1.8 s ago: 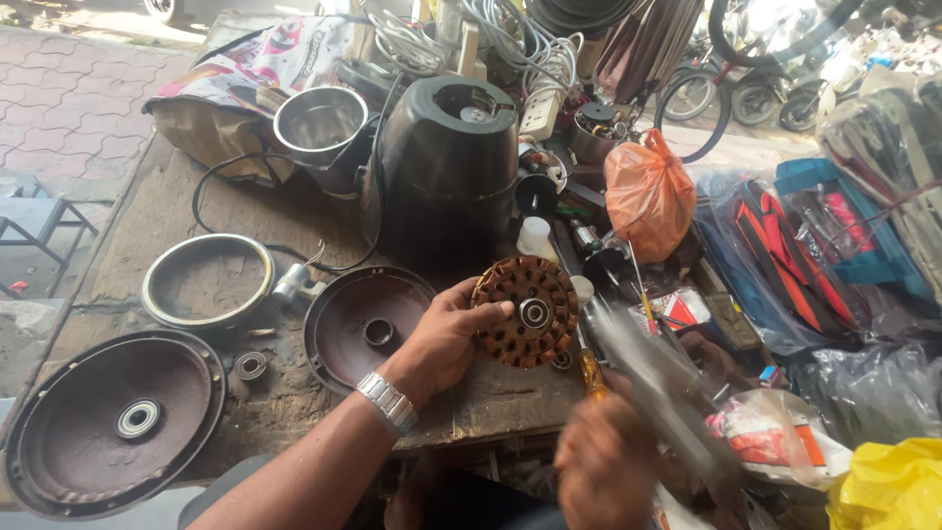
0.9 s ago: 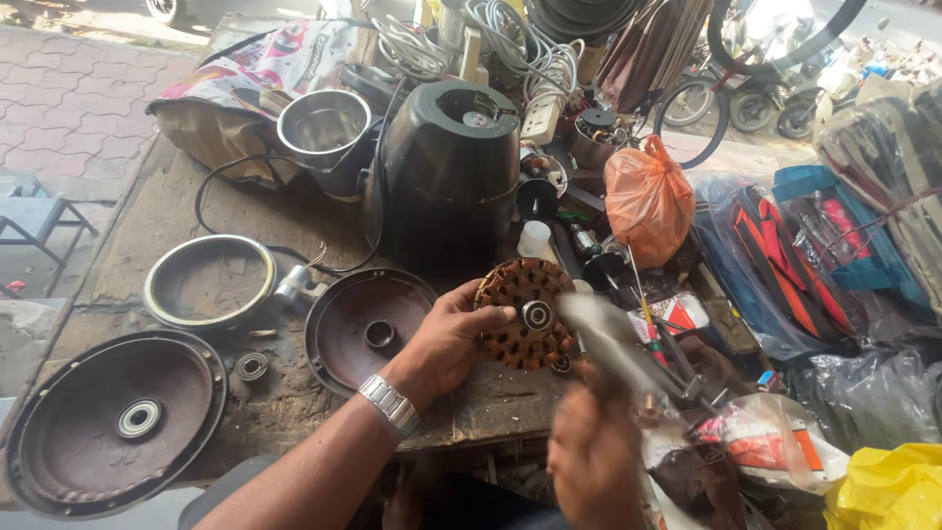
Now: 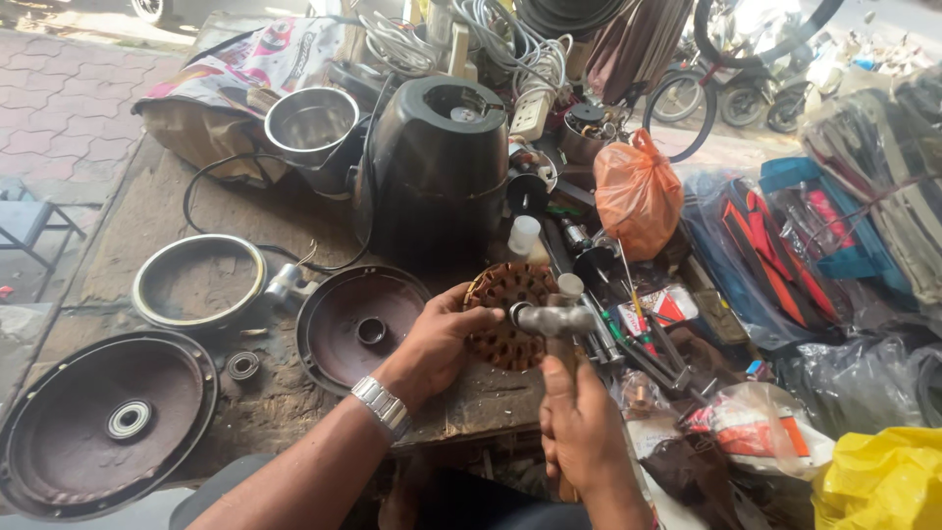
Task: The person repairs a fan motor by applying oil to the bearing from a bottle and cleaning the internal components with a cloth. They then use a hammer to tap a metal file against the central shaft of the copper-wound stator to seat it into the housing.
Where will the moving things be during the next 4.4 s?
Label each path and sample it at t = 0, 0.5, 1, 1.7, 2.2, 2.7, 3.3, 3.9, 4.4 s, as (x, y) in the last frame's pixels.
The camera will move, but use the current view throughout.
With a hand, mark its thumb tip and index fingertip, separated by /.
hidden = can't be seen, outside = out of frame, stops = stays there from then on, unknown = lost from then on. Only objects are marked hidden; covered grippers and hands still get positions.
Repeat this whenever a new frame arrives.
copper-wound stator with shaft: (514, 315) (522, 314) (521, 329) stops
wooden-handled hammer: (559, 350) (672, 362) (662, 371) stops
left hand: (504, 309)/(510, 283) (501, 309)/(509, 289) (512, 342)/(507, 303) (508, 370)/(524, 315) (506, 367)/(516, 311) (505, 369)/(522, 312) (503, 366)/(514, 310) stops
right hand: (553, 361)/(554, 362) (662, 391)/(686, 355) (558, 363)/(577, 338) (536, 354)/(529, 361) (532, 359)/(552, 351) (552, 348)/(527, 372) (565, 347)/(512, 388) (543, 354)/(533, 363) (528, 361)/(536, 354)

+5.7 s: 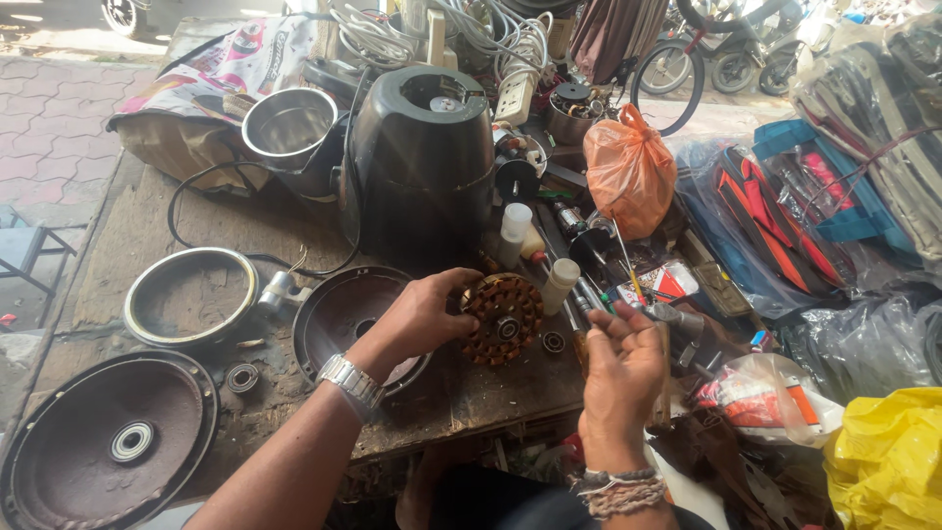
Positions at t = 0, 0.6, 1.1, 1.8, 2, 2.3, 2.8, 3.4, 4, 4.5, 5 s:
left hand: (475, 326)/(480, 274) (474, 318)/(476, 266) (468, 315)/(483, 268) (461, 312)/(477, 257) (448, 303)/(466, 250) (438, 291)/(441, 258) (466, 303)/(473, 277) (445, 284)/(450, 265) (436, 267)/(435, 252) (444, 269)/(431, 291) (460, 269)/(458, 253)
right hand: (592, 328)/(615, 304) (659, 319)/(690, 298) (633, 320)/(658, 300) (617, 320)/(637, 299) (614, 322)/(631, 301) (541, 349)/(554, 323) (544, 356)/(543, 313) (583, 349)/(586, 330) (528, 405)/(532, 362) (587, 285)/(593, 275) (532, 234)/(552, 224)

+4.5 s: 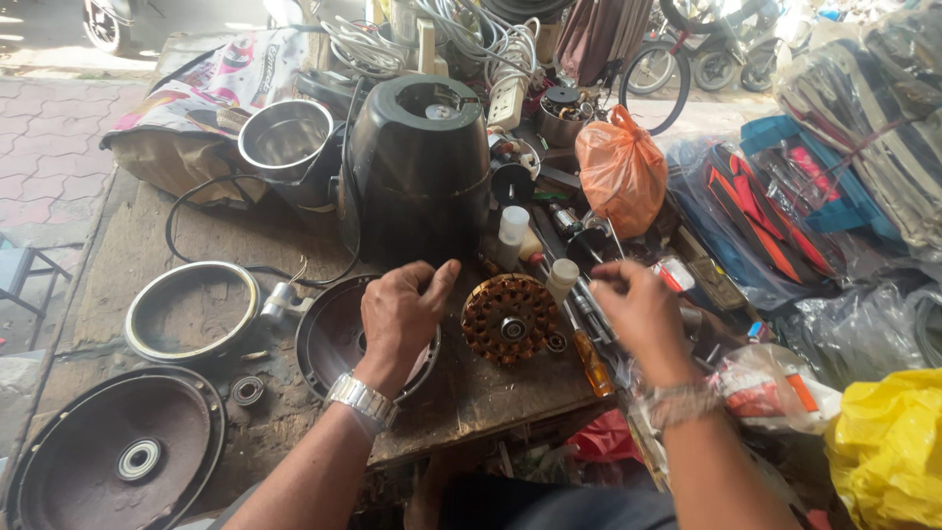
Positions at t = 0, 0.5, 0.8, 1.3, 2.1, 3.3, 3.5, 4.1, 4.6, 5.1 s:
oil bottle with red cap: (528, 244) (528, 244) (563, 239) (624, 231) (566, 322) stops
left hand: (449, 277)/(436, 299) (465, 276)/(462, 261) (468, 277)/(467, 265) (499, 340)/(499, 270) (499, 336)/(488, 275) (502, 334)/(487, 273) (504, 336)/(486, 275) (498, 341)/(489, 274) stops
right hand: (590, 287)/(595, 277) (532, 238)/(550, 228) (522, 237)/(540, 228) (615, 245)/(648, 199) (549, 340)/(576, 290) stops

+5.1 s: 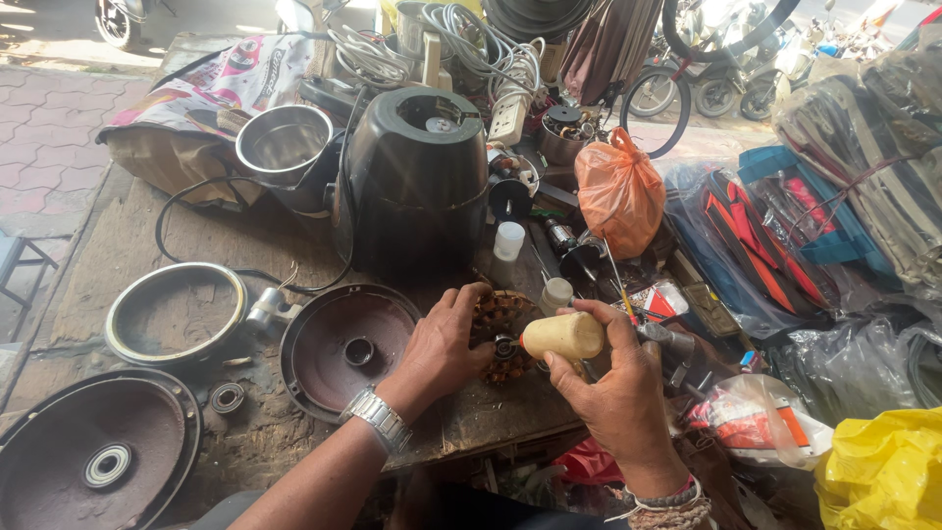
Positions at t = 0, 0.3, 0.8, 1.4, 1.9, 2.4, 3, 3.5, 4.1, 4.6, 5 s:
oil bottle with red cap: (562, 337) (562, 337) (561, 338) (561, 338) (560, 337) (555, 339) (599, 316) (610, 314) (598, 321) (571, 330) (568, 330)
right hand: (547, 358)/(572, 305) (547, 357)/(574, 306) (547, 357)/(574, 305) (546, 357)/(571, 304) (544, 357)/(572, 305) (541, 360)/(567, 306) (600, 328)/(631, 289) (622, 323)/(645, 296) (602, 330)/(633, 293) (563, 345)/(590, 301) (558, 347)/(586, 302)

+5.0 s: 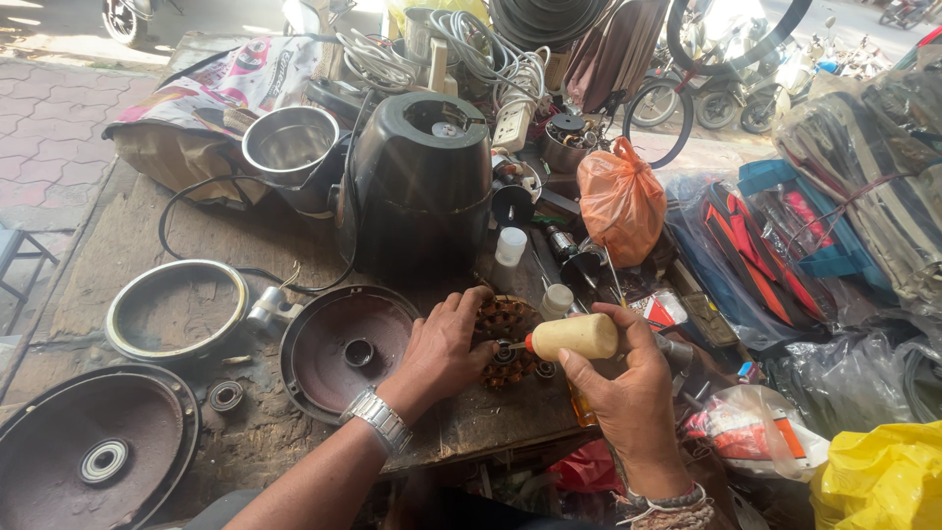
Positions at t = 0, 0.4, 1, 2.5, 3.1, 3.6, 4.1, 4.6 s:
oil bottle with red cap: (573, 337) (572, 338) (599, 327) (624, 323) stops
right hand: (562, 354)/(590, 310) (560, 355)/(589, 310) (603, 339)/(630, 302) (642, 330)/(645, 312) stops

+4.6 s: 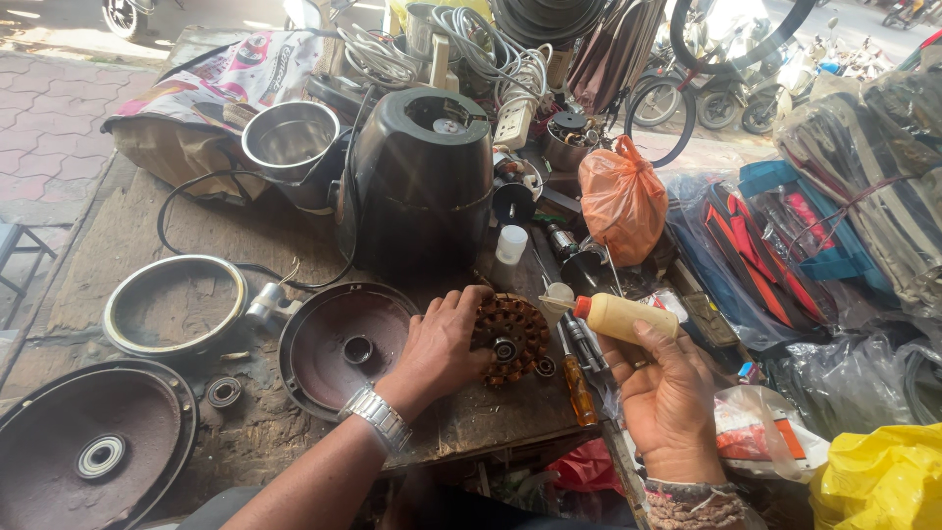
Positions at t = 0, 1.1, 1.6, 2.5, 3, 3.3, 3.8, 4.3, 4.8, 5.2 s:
oil bottle with red cap: (629, 321) (597, 329) (572, 339) (566, 339) (620, 321) (629, 320) (633, 321) (634, 320) (652, 305) (642, 307)
left hand: (490, 357)/(486, 294) (479, 347)/(480, 298) (474, 352)/(481, 300) (477, 353)/(481, 300) (492, 360)/(482, 298) (496, 335)/(481, 297) (496, 346)/(481, 298) stops
right hand: (645, 327)/(648, 310) (612, 337)/(627, 308) (563, 354)/(590, 309) (554, 359)/(581, 312) (629, 334)/(652, 306) (645, 327)/(642, 309) (655, 325)/(642, 313) (656, 324)/(644, 311) (670, 324)/(651, 300) (656, 324)/(663, 322)

